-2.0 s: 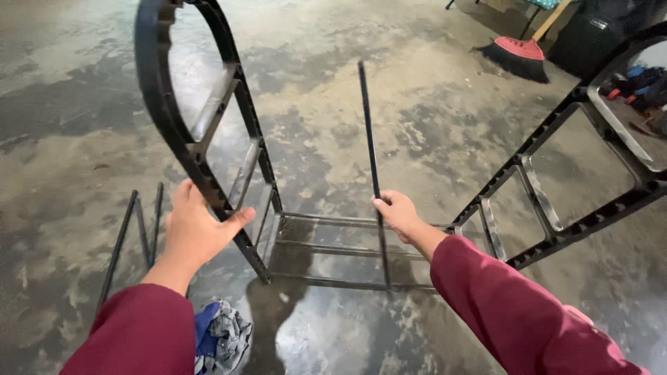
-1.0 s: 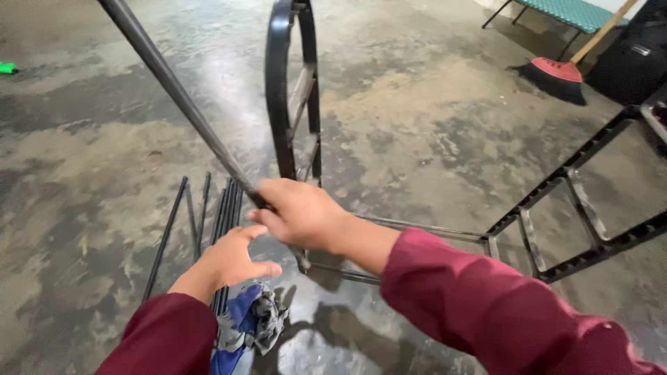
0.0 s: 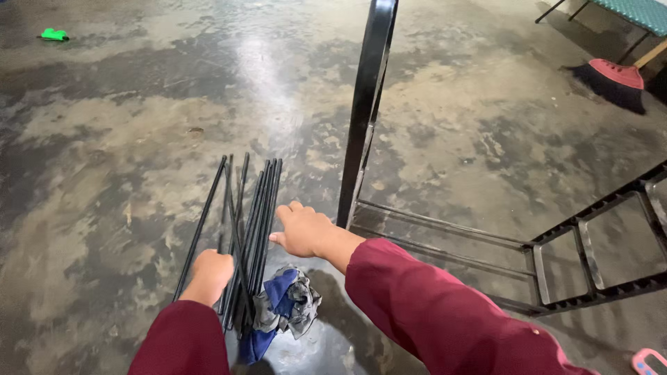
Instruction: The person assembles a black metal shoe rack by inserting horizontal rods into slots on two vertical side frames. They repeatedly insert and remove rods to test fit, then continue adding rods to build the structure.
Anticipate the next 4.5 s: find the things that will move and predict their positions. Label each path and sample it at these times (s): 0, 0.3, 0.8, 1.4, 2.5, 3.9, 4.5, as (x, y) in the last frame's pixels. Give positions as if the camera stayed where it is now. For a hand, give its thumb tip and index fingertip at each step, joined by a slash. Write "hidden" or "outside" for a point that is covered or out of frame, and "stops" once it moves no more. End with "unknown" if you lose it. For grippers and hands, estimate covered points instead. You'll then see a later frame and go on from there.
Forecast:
black shoe rack frame: (442, 248) (442, 248) (442, 248) (442, 248) (461, 259) (469, 248) (475, 257)
black metal rod: (237, 245) (242, 238) (249, 221) stops
black metal rod: (498, 302) (498, 302) (498, 302) (498, 302) (498, 302) (521, 267) (523, 258)
left hand: (222, 261)/(221, 258) (239, 260)/(234, 240) (281, 248)/(256, 209) (375, 278)/(364, 232) (448, 274)/(455, 233) (415, 273)/(415, 267) (405, 264)/(417, 260)
right hand: (272, 239)/(282, 214) (273, 246)/(278, 217) (291, 255)/(279, 211) (393, 276)/(378, 234) (557, 298)/(556, 286) (594, 261)/(599, 264) (586, 260)/(589, 265)

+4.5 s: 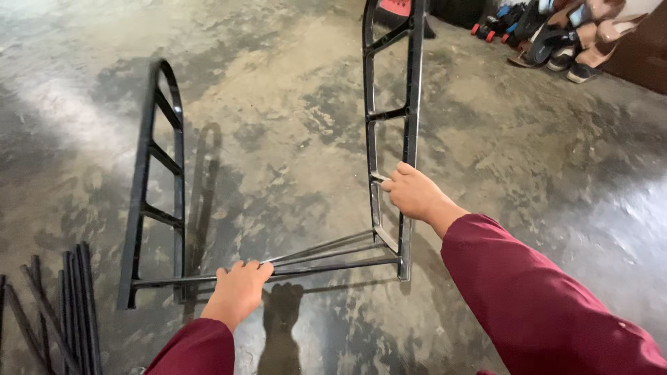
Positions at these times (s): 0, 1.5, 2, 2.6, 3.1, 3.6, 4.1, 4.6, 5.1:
black shoe rack frame: (287, 260) (282, 265) (271, 268) (279, 265) stops
black metal rod: (273, 273) (278, 254) (290, 256) (309, 241) (308, 236) (302, 239) (299, 241) (305, 239) (293, 241)
left hand: (252, 286)/(266, 274) (261, 264)/(272, 256) (326, 249)/(332, 231) (396, 235)/(391, 230) (396, 230)/(396, 230) (390, 237)/(396, 228) (389, 235)/(395, 230) (391, 233)/(390, 230) (389, 228)/(388, 230)
right hand: (399, 201)/(404, 204) (386, 217)/(390, 191) (400, 241)/(392, 198) (397, 241)/(386, 206) (399, 240)/(385, 213) (396, 233)/(389, 215) (398, 232)/(392, 219) (406, 250)/(393, 209) (403, 248)/(388, 211)

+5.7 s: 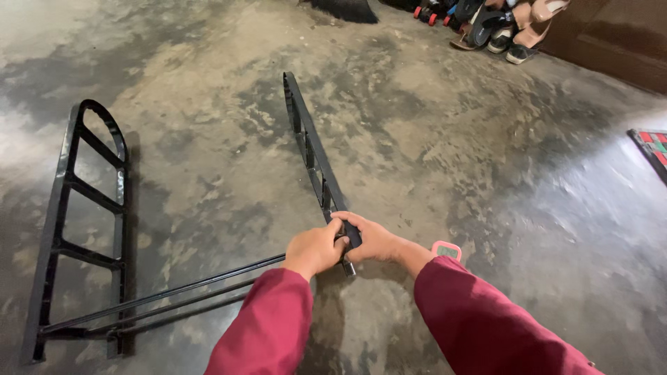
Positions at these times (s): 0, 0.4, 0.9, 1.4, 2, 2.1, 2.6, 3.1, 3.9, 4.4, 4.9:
black shoe rack frame: (211, 293) (209, 295) (207, 293) (208, 291) (209, 293) (212, 296) (201, 299) (201, 299) (201, 299) (228, 286) (232, 284)
black metal rod: (202, 281) (201, 283) (198, 281) (199, 282) (196, 281) (199, 281) (195, 279) (195, 279) (234, 260) (239, 253) (241, 255)
left hand: (344, 242)/(336, 231) (344, 254)/(340, 240) (345, 242)/(341, 242) (348, 246)/(341, 242) (347, 247)/(339, 238) (343, 251)/(339, 237) (291, 261)/(276, 220) (207, 290)/(179, 246) (105, 336)/(74, 290) (115, 321)/(88, 288) (117, 321)/(93, 292)
right hand: (349, 257)/(332, 217) (351, 266)/(333, 215) (351, 259)/(333, 217) (350, 258)/(333, 217) (347, 256)/(334, 216) (342, 257)/(331, 209) (294, 277)/(282, 214) (230, 295)/(204, 244) (246, 260)/(227, 255) (240, 266)/(224, 242) (162, 290)/(155, 276)

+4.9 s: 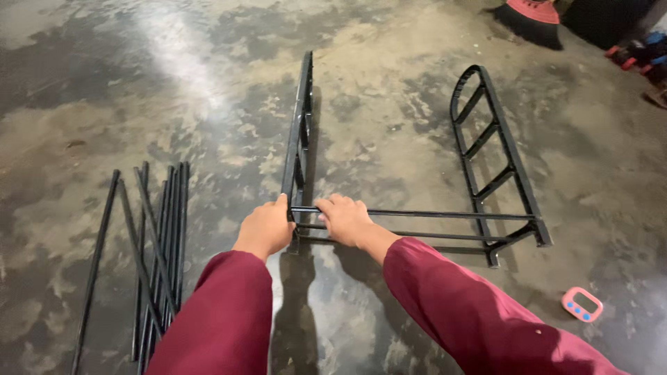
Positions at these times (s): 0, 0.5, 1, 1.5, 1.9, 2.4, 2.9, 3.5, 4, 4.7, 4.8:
black metal rod: (412, 214) (417, 219) (418, 224) (414, 231) (418, 224) (431, 224) (422, 222) (422, 215) (427, 217) (257, 188) (210, 215)
left hand: (292, 226)/(281, 198) (291, 227)/(282, 197) (290, 228)/(284, 196) (290, 227)/(283, 196) (291, 226)/(282, 194) (291, 225)/(283, 193) (290, 224)/(282, 193) (289, 223)/(282, 192) (289, 222)/(281, 191) (233, 226)/(224, 230) (207, 236)/(199, 243)
right hand: (321, 218)/(318, 205) (311, 218)/(328, 214) (309, 218)/(325, 220) (312, 215)/(327, 221) (321, 213)/(324, 213) (321, 208)/(326, 215) (327, 218)/(331, 208) (336, 216)/(338, 213) (340, 201)/(349, 204) (271, 214)/(267, 170) (260, 222)/(255, 177)

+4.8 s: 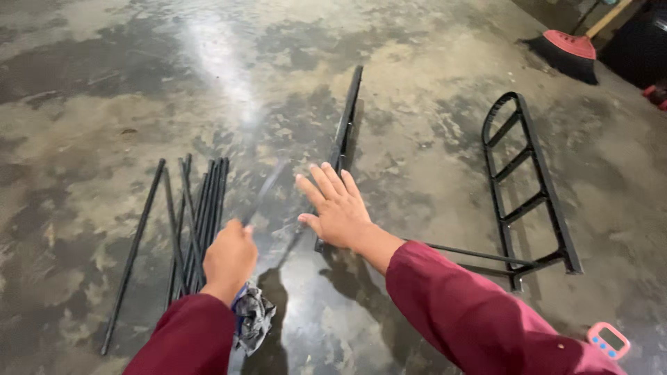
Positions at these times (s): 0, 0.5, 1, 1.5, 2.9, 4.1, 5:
black shoe rack frame: (429, 247) (429, 247) (429, 247) (429, 247) (429, 245) (432, 249) (454, 223)
black metal rod: (255, 208) (192, 233) (182, 240) (177, 228) hidden hidden hidden
left hand: (249, 228)/(240, 234) (192, 273)/(187, 274) (205, 289)/(201, 286) (242, 252)/(224, 215) (329, 215)/(317, 193) (315, 228)/(308, 199) (321, 210)/(319, 209)
right hand: (302, 219)/(301, 177) (239, 248)/(243, 204) (222, 268)/(222, 226) (253, 256)/(253, 212) (359, 247)/(361, 226) (353, 238)/(356, 242) (362, 212)/(368, 219)

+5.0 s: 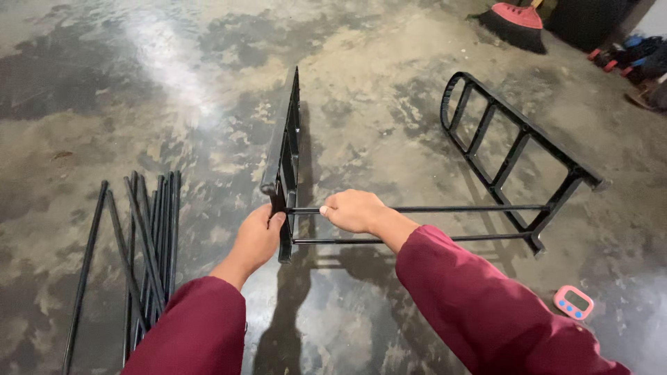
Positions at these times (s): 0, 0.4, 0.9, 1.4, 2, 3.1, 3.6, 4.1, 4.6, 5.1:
black shoe rack frame: (417, 209) (439, 187) (482, 139) (534, 117) (520, 109) (557, 80) (527, 59) (491, 49) (495, 41) (475, 59)
left hand: (280, 213)/(279, 212) (287, 186)/(291, 190) (292, 147)/(303, 161) (259, 85)/(279, 106) (249, 71)/(270, 90) (267, 47)/(297, 64) (241, 71)/(294, 71) (209, 67)/(262, 67) (205, 71)/(259, 65) (221, 101)/(257, 82)
right hand: (322, 211)/(331, 215) (336, 185)/(346, 191) (356, 143)/(360, 147) (351, 80)/(373, 95) (341, 81)/(339, 79) (334, 147)/(349, 133) (322, 120)/(346, 119) (311, 135)/(332, 139) (368, 123)/(379, 83) (417, 112)/(449, 104)

